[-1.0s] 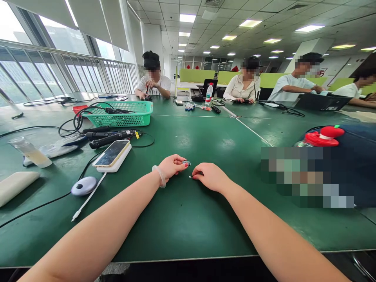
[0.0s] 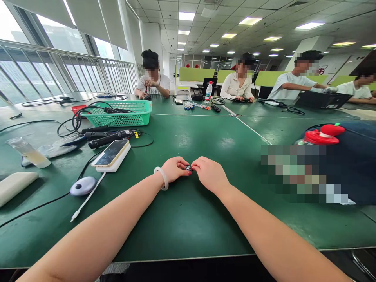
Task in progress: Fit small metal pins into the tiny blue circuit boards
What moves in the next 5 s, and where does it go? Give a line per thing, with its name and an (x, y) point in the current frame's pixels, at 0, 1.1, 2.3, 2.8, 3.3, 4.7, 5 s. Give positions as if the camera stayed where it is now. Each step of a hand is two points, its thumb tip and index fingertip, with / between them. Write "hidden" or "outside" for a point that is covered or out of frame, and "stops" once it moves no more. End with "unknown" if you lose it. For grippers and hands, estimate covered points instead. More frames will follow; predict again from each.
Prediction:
left hand: (191, 175)/(188, 167) (140, 155)/(141, 152) (188, 160)/(190, 158) (191, 162)/(191, 160) (187, 161)/(187, 159) (190, 170)/(195, 163) (189, 169)/(193, 158)
right hand: (196, 165)/(193, 169) (192, 171)/(189, 171) (189, 174)/(188, 168) (187, 176)/(186, 175) (191, 172)/(190, 173) (194, 165)/(192, 169) (193, 164)/(191, 167)

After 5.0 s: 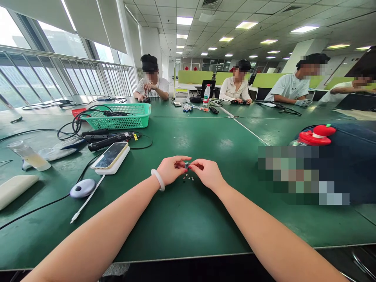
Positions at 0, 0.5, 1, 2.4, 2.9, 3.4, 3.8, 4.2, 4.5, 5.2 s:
small purple trinket: hidden hidden hidden hidden hidden hidden (91, 175) (101, 178) (102, 177) (105, 176)

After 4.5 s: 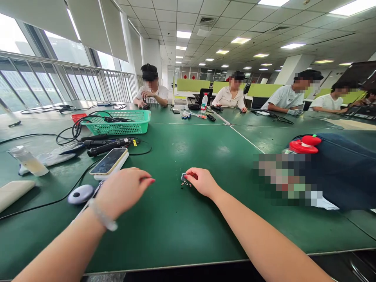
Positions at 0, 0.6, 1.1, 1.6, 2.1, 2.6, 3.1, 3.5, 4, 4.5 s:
left hand: (153, 178)/(150, 180) (187, 178)/(193, 171) (184, 175)/(184, 171) (182, 180)/(185, 174) (186, 180)/(187, 175) (182, 176)/(183, 171) (180, 175)/(180, 170) (179, 175)/(180, 170) (183, 179)/(184, 173) (180, 175)/(180, 170)
right hand: (186, 175)/(185, 179) (190, 173)/(188, 177) (193, 185)/(191, 185) (191, 181)/(194, 183) (188, 175)/(185, 178) (189, 177)/(186, 179) (185, 182)/(184, 185) (185, 180)/(186, 184) (186, 174)/(184, 177) (184, 183)/(184, 183)

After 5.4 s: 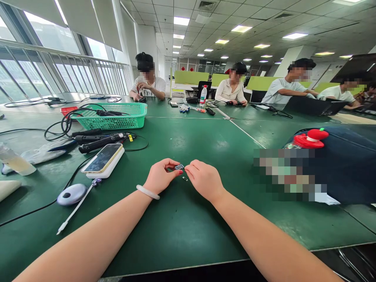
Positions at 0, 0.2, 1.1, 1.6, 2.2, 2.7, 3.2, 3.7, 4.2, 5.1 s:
tiny blue circuit board: (179, 167) (179, 168) (176, 166) (176, 168) (180, 172) (180, 173) (181, 170) hidden hidden (138, 155)
small metal pin: (186, 179) (186, 179) (183, 180) (184, 177) (187, 170) hidden hidden hidden hidden hidden
left hand: (182, 171)/(179, 166) (182, 172)/(179, 167) (180, 168)/(178, 165) (179, 171)/(178, 166) (182, 176)/(181, 171) (184, 178)/(183, 173) (183, 174)/(183, 167) (165, 163)/(168, 160) (134, 159)/(134, 154) (145, 156)/(145, 154)
right hand: (189, 169)/(188, 172) (189, 169)/(189, 173) (188, 177)/(187, 181) (188, 177)/(188, 180) (193, 169)/(190, 173) (187, 171)/(184, 174) (185, 172)/(185, 173) (183, 174)/(185, 177) (188, 171)/(187, 175) (188, 173)/(185, 172)

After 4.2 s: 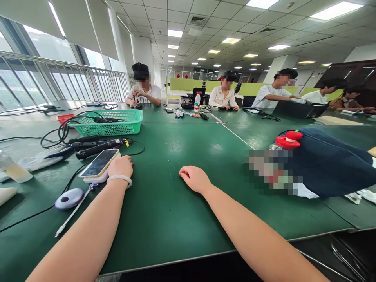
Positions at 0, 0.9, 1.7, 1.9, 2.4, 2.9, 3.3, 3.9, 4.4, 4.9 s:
tiny blue circuit board: hidden (135, 159) (153, 165) (158, 166) (172, 171) (176, 172) (176, 172) (165, 163) (166, 165) (169, 166)
left hand: (131, 163)/(130, 159) (141, 160)/(141, 158) (171, 168)/(173, 169) (169, 167)/(172, 166) (173, 174)/(176, 170) (176, 175)/(179, 166) (177, 176)/(180, 165) (167, 162)/(168, 164) (167, 164)/(172, 162) (168, 165)/(173, 164)
right hand: (182, 173)/(181, 176) (182, 175)/(179, 175) (176, 179)/(174, 177) (176, 181)/(173, 182) (180, 172)/(181, 168) (180, 172)/(180, 160) (178, 172)/(179, 159) (193, 162)/(192, 155) (188, 168)/(186, 161) (184, 171)/(184, 163)

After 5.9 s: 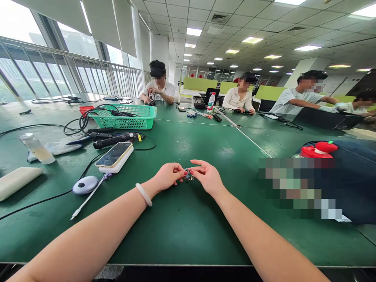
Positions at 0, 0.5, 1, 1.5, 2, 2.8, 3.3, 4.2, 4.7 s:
right hand: (191, 171)/(190, 162) (192, 171)/(189, 164) (193, 171)/(189, 163) (192, 171)/(190, 163) (189, 171)/(188, 172) (188, 173)/(189, 177) (189, 175)/(188, 178) (191, 179)/(189, 180) (193, 179)/(193, 182)

